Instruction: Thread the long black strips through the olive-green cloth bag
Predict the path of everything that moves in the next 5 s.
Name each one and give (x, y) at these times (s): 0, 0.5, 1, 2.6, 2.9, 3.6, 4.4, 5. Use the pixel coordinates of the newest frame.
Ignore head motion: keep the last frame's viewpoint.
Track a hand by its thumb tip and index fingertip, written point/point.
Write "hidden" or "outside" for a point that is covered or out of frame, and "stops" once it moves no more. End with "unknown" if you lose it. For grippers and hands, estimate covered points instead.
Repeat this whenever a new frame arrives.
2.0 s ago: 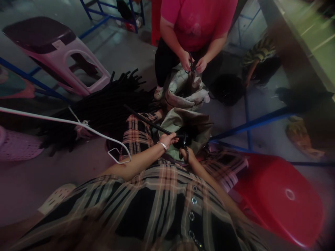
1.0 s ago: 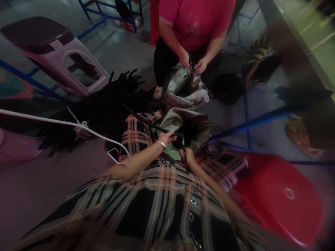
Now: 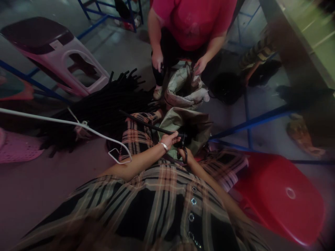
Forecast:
left hand: (179, 132)/(177, 132) (179, 132)/(177, 133) (178, 132)/(177, 133) (177, 129)/(175, 132) (173, 126)/(171, 127) (173, 128)/(171, 128) (178, 134)/(176, 132) (178, 132)/(175, 131)

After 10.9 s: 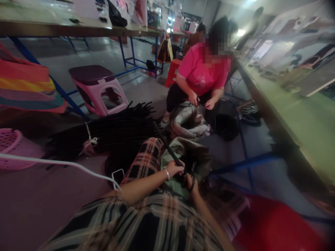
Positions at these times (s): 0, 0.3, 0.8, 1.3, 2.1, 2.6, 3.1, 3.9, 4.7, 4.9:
long black strip: (167, 147) (165, 154) (155, 150) (157, 153) (158, 155) (159, 154) (160, 152) (160, 152) (161, 155) (160, 155)
left hand: (186, 168)/(184, 165) (184, 171)/(182, 170) (180, 157)/(177, 156) (184, 163)/(181, 163) (183, 162)/(180, 162) (184, 162)/(181, 163) (183, 163)/(181, 163) (180, 159)/(178, 159) (183, 164)/(182, 161) (184, 165)/(183, 162)
right hand: (187, 173)/(185, 179) (186, 174)/(186, 181) (182, 181)/(180, 182) (180, 183)/(179, 183) (181, 182)/(181, 185) (182, 181)/(181, 184) (181, 181)/(182, 184) (183, 182)/(183, 187) (181, 182)/(180, 183) (181, 181)/(180, 183)

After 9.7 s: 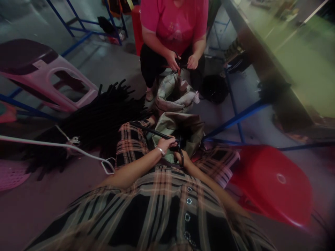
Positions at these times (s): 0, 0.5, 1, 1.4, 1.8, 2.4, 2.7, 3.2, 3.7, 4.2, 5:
left hand: (177, 139)/(174, 138) (170, 132)/(168, 133) (169, 132)/(167, 132) (174, 136)/(171, 135) (175, 137)/(172, 136) (174, 137)/(172, 136) (173, 135)/(170, 135) (171, 134)/(168, 134) (170, 133)/(167, 133) (175, 136)/(172, 135) (175, 137)/(172, 136)

